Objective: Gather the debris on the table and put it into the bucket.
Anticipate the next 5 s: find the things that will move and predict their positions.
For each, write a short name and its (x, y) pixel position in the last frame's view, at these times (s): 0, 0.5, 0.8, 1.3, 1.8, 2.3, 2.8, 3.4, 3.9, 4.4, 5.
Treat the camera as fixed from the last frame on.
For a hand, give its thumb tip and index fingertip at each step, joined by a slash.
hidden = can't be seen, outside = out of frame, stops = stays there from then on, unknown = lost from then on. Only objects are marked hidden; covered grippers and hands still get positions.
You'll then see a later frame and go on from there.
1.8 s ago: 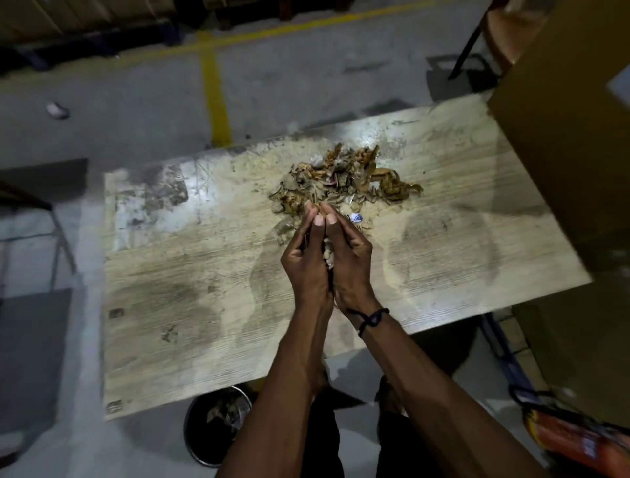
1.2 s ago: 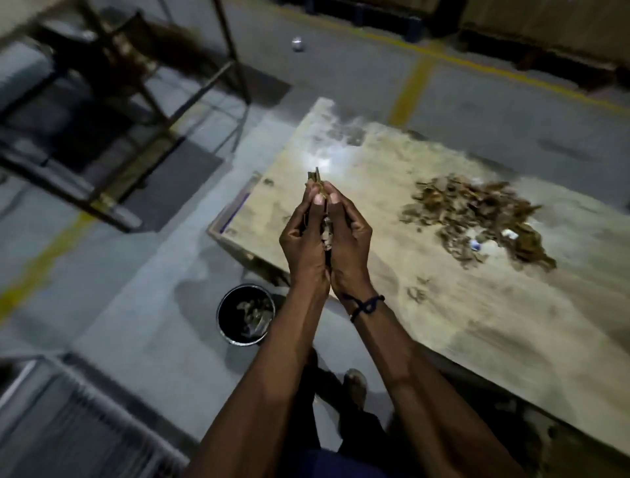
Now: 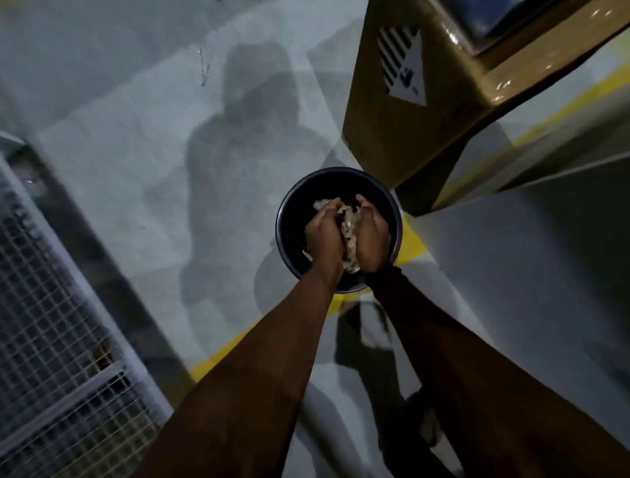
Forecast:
left hand: (340, 209)/(345, 204) (354, 220)/(356, 206) unknown
right hand: (362, 203)/(350, 194) (399, 211)/(381, 190) unknown

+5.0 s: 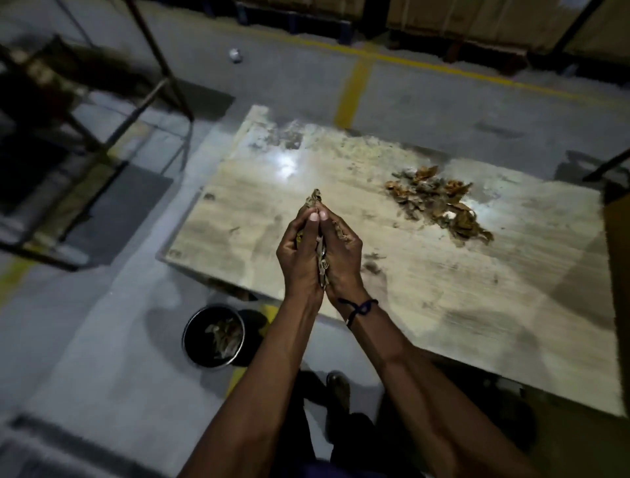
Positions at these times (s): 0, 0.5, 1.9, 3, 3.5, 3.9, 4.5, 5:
handful of dry leaves and scraps: (320, 246) (201, 348) (222, 337) stops
bunch of dry leaf debris: (441, 205) (441, 205) (441, 205) (441, 205) (441, 205) (441, 205) (441, 204) (436, 217)
left hand: (316, 221)/(314, 211) (174, 332)/(169, 326) (180, 340)/(187, 335) (336, 276)/(337, 276) (397, 267)/(375, 239) (420, 223)/(395, 197) (423, 194)/(417, 182) (421, 207)/(412, 189)
right hand: (318, 220)/(315, 211) (171, 331)/(168, 326) (194, 319)/(193, 322) (404, 292)/(392, 281) (420, 273)/(458, 267) (435, 230)/(476, 233) (461, 204)/(474, 201) (457, 221)/(472, 216)

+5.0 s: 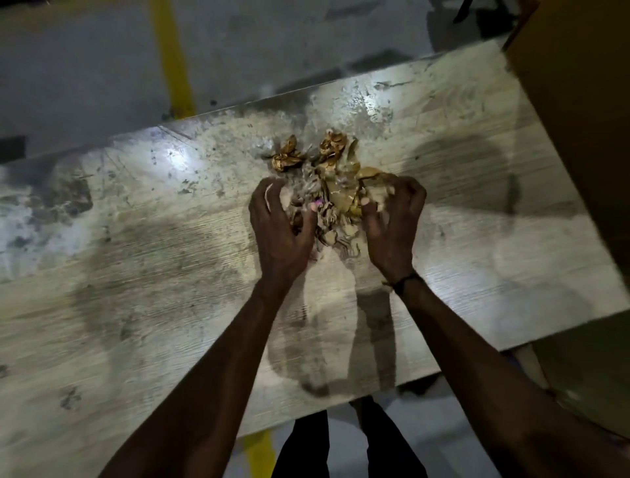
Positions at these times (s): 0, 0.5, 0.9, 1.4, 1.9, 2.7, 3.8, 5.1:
bunch of dry leaf debris: (337, 199) (344, 211) (344, 222) (347, 243) (324, 260) (183, 439) outside (195, 429)
left hand: (310, 205)/(284, 183) (327, 216)/(306, 196) (337, 213)/(329, 192) (340, 223)/(345, 215) (305, 236)/(323, 258) outside outside outside
right hand: (364, 200)/(380, 179) (358, 212)/(373, 193) (354, 201)/(354, 184) (349, 227)/(347, 213) (331, 234)/(316, 255) outside outside outside

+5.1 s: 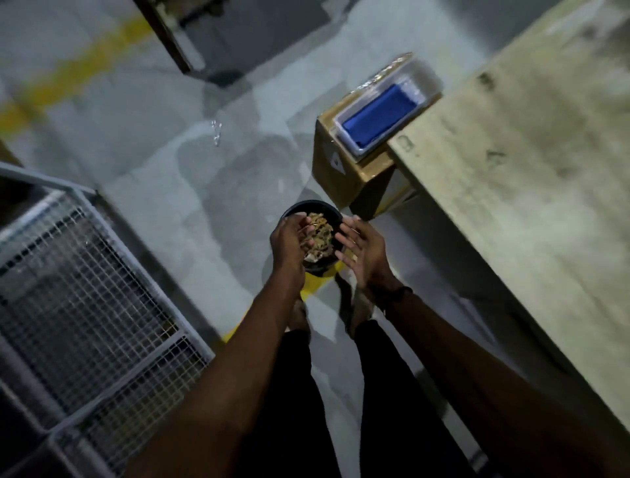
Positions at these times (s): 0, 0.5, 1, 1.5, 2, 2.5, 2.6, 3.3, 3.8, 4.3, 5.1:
left hand: (302, 219)/(307, 218) (513, 282)/(529, 296) outside outside outside outside outside outside outside outside outside
right hand: (353, 222)/(340, 220) (628, 376)/(579, 339) outside outside outside outside outside outside outside outside outside

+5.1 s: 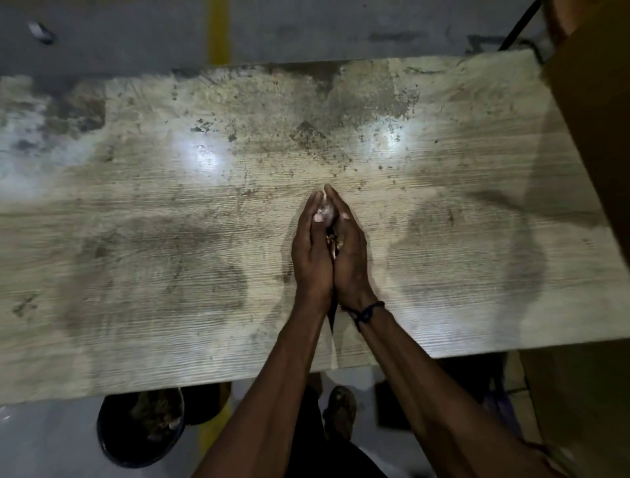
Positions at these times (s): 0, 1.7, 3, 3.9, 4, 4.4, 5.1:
small clump of brown leaves and foil: (331, 235) outside (150, 407) stops
left hand: (318, 218)/(316, 198) outside (78, 452)/(83, 444) outside outside outside outside
right hand: (339, 214)/(327, 192) outside (113, 416)/(106, 423) outside outside (115, 451)/(124, 436) outside

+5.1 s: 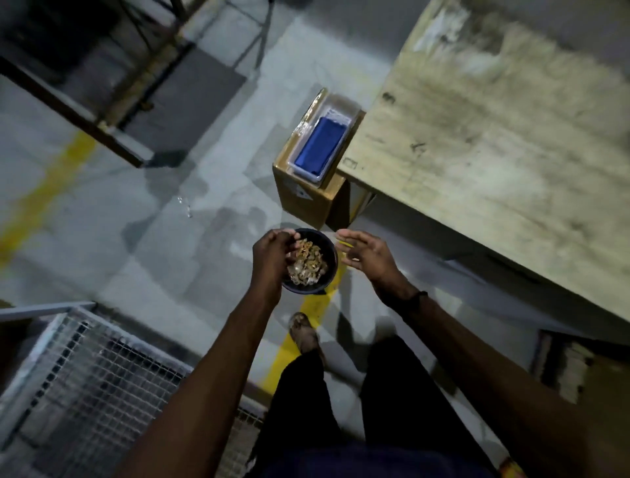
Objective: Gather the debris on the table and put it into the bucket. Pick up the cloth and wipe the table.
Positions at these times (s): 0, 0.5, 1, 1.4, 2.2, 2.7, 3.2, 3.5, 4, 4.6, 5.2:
blue cloth: (320, 147) (320, 147) (320, 147) (320, 147) (316, 148) (336, 44) outside outside (510, 11) (510, 22) (435, 130)
left hand: (290, 237)/(296, 237) (387, 126)/(398, 124) outside (329, 38)/(334, 41) (316, 117)/(328, 103) (331, 43)/(337, 34) outside outside (474, 20)/outside outside (423, 117)/(424, 84)
right hand: (346, 248)/(338, 238) (510, 158)/(497, 151) (471, 62)/(465, 56) (346, 75)/(350, 72) (329, 118)/(330, 119) (345, 43)/(343, 30) outside outside outside (601, 25)/outside (468, 145)/(484, 105)

